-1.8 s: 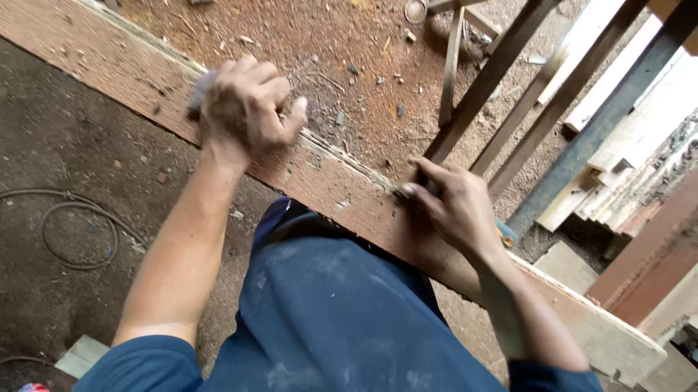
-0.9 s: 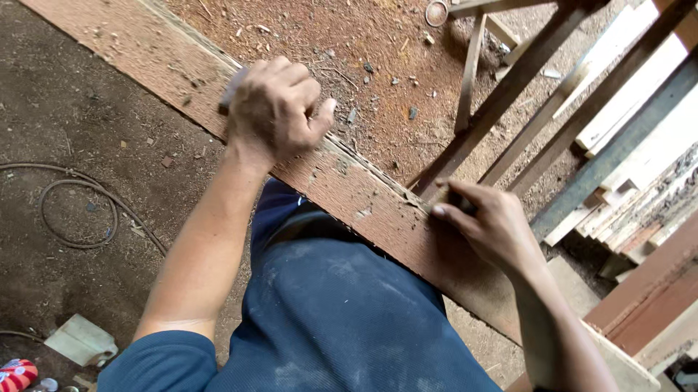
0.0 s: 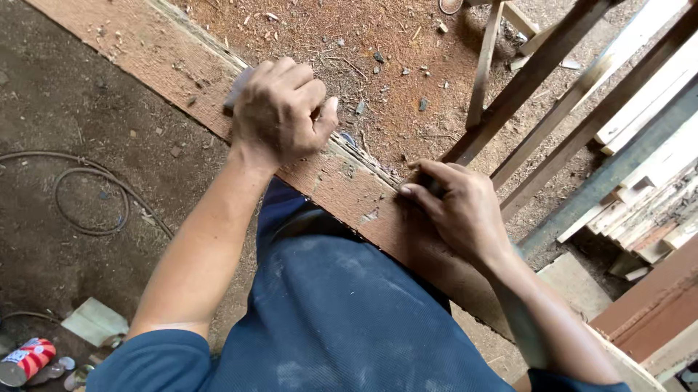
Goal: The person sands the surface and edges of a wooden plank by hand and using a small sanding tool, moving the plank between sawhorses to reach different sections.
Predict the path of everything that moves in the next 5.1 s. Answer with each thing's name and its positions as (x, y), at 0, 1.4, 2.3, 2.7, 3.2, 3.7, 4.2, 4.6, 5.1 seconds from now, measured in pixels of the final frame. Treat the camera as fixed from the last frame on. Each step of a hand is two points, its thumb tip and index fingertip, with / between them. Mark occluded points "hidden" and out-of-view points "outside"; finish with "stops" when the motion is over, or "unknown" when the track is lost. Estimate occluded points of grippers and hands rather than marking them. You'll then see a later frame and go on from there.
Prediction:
folded piece of sandpaper: (238, 89) (232, 91) hidden hidden (357, 206) (335, 182) (349, 184) (220, 128) (319, 187)
putty knife with teal and orange handle: (436, 187) (523, 166) (527, 274) (536, 283) (534, 299) (532, 302) (541, 305) (540, 312) (541, 293)
left hand: (329, 92)/(308, 111) (325, 94)/(300, 110) (445, 272)/(481, 278) (408, 273)/(456, 256) (381, 295)/(383, 203) (372, 266)/(356, 178) (359, 261)/(342, 179) (291, 198)/(253, 125) (312, 206)/(319, 172)
right hand: (407, 191)/(415, 168) (518, 140)/(518, 151) (496, 239)/(530, 217) (515, 249)/(545, 238) (506, 255)/(541, 246) (506, 254)/(541, 244) (517, 255)/(549, 248) (520, 264)/(553, 258) (520, 259)/(554, 255)

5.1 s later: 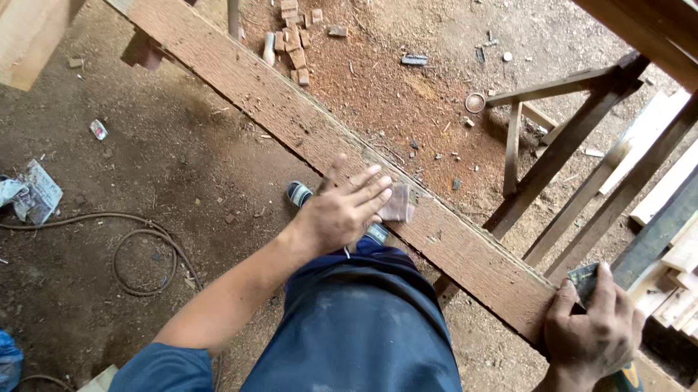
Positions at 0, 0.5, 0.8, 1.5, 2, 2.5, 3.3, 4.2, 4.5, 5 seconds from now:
folded piece of sandpaper: (394, 203) (383, 185) (385, 181) (411, 224) (370, 168) (314, 142) (196, 57) (105, 21) (183, 84) (141, 62)
putty knife with teal and orange handle: (602, 321) (609, 324) (609, 321) (605, 295) (614, 285) (389, 212) (385, 206) (369, 195) (367, 201) (405, 194)
left hand: (388, 217)/(393, 191) (376, 192)/(371, 165) (387, 215)/(396, 176) (399, 236)/(407, 233) (361, 181)/(378, 173) (312, 156)/(321, 149) (187, 61)/(205, 68) (113, 32)/(142, 37) (155, 69)/(183, 80) (113, 43)/(128, 67)
right hand: (572, 289)/(603, 280) (573, 281)/(606, 273) (576, 281)/(606, 271) (582, 281)/(613, 273) (588, 278)/(621, 266) (343, 197)/(341, 158) (330, 196)/(337, 145) (336, 198)/(347, 155) (339, 208)/(352, 157) (389, 190)/(415, 169)

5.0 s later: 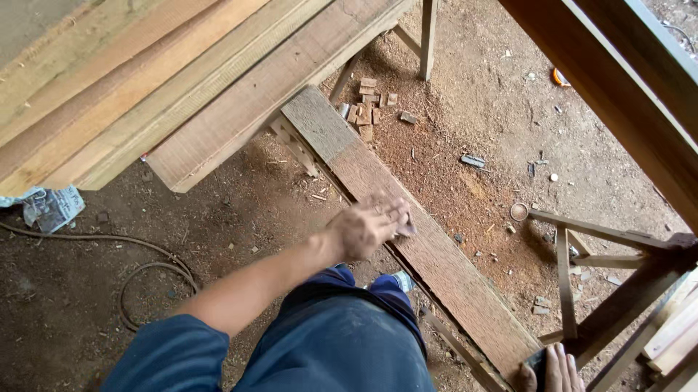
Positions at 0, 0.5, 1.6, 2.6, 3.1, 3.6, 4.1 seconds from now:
folded piece of sandpaper: (402, 223) (381, 187) (359, 167) (344, 144) (301, 90) (331, 123) (336, 131)
putty knife with teal and orange handle: (543, 368) hidden (404, 213) stops
left hand: (380, 197)/(379, 217) (337, 124)/(346, 140) (334, 145)/(342, 144) (326, 121)/(330, 126) (305, 103)/(309, 128) (311, 103)/(311, 114) (298, 92)/(305, 110)
right hand: (526, 358)/(553, 346) (543, 339)/(566, 333) (366, 210)/(378, 177) (365, 208)/(385, 176) stops

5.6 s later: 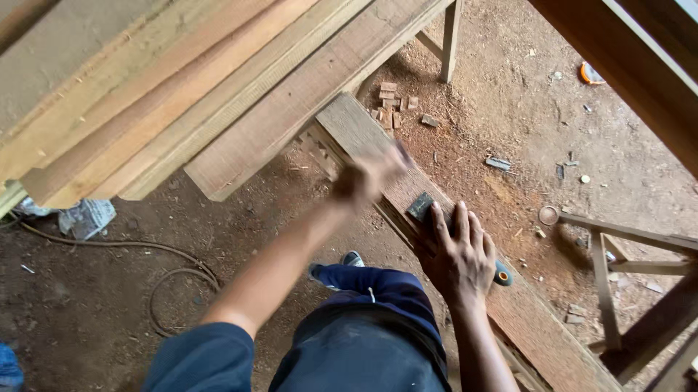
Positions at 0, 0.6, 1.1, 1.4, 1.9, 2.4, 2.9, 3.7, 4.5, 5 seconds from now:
folded piece of sandpaper: (400, 155) (379, 169) (358, 111) (416, 204) (376, 160) (361, 100) (364, 111) (351, 103) stops
putty knife with teal and orange handle: (460, 240) (457, 238) (457, 233) (463, 244) (458, 235) (456, 240) (455, 235) (455, 233) (453, 235) (447, 235)
left hand: (390, 152)/(395, 156) (366, 149)/(371, 151) (369, 111)/(371, 113) (395, 169)/(400, 168) (362, 156)/(368, 156) (367, 112)/(366, 112) (369, 118)/(370, 120) (360, 126)/(357, 128) (358, 119)/(357, 120) (356, 122)/(357, 120)

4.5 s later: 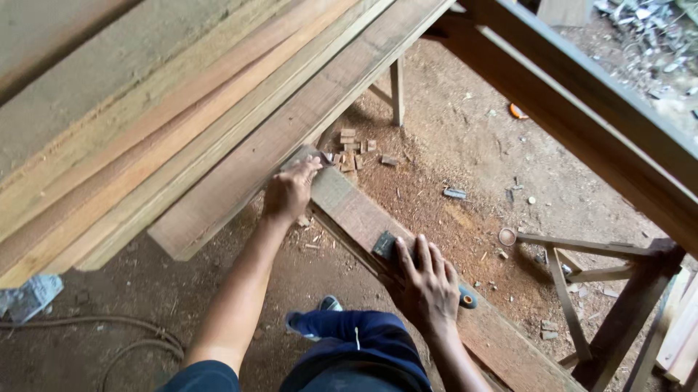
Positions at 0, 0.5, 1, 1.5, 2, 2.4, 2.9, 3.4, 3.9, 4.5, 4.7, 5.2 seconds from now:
folded piece of sandpaper: (321, 159) (319, 158) (317, 190) (349, 190) (325, 188) (349, 228) (359, 232) (347, 213) (307, 156) (308, 159) (304, 158) (285, 144)
putty knife with teal and orange handle: (423, 270) (435, 262) (447, 264) (447, 276) (318, 319) (328, 351) (361, 371) (355, 364) (363, 347) outside outside outside
left hand: (322, 172)/(323, 171) (321, 174)/(322, 171) (313, 202)/(317, 195) (324, 196)/(335, 186) (311, 207)/(320, 202) (310, 201)/(318, 195) (337, 208)/(342, 200) (330, 209)/(333, 199) (297, 159)/(296, 154) (296, 165)/(303, 162) (294, 165)/(301, 161) (282, 152)/(288, 147)
right hand: (382, 275)/(401, 239) (377, 273)/(398, 237) (383, 258)/(401, 223) (361, 276)/(408, 229) (332, 258)/(382, 220) (341, 258)/(383, 223) (344, 265)/(387, 228) (343, 262)/(389, 225) (377, 256)/(395, 234) outside (589, 374)/outside (358, 280)/(420, 242)

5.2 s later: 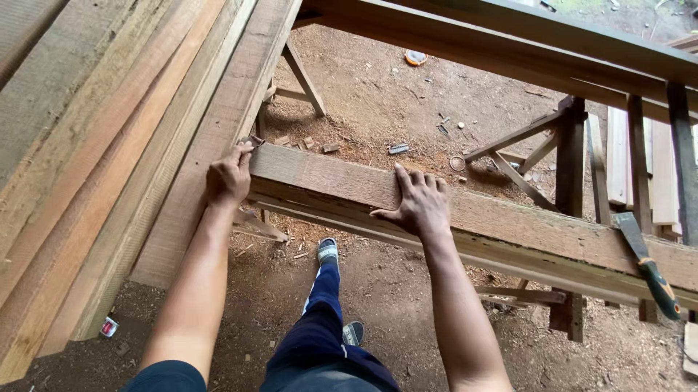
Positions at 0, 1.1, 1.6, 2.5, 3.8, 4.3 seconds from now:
folded piece of sandpaper: (252, 143) (272, 147) (306, 160) (260, 132) (381, 204) (347, 193)
left hand: (253, 148)/(255, 146) (311, 172)/(316, 174) (309, 160)/(318, 166) (263, 135)/(271, 139) (368, 201)/(375, 202) (326, 166)/(324, 159)
right hand: (369, 216)/(399, 160) (371, 213)/(405, 166) (369, 215)/(402, 166) (369, 214)/(402, 168) (388, 213)/(398, 161) (363, 202)/(350, 183)

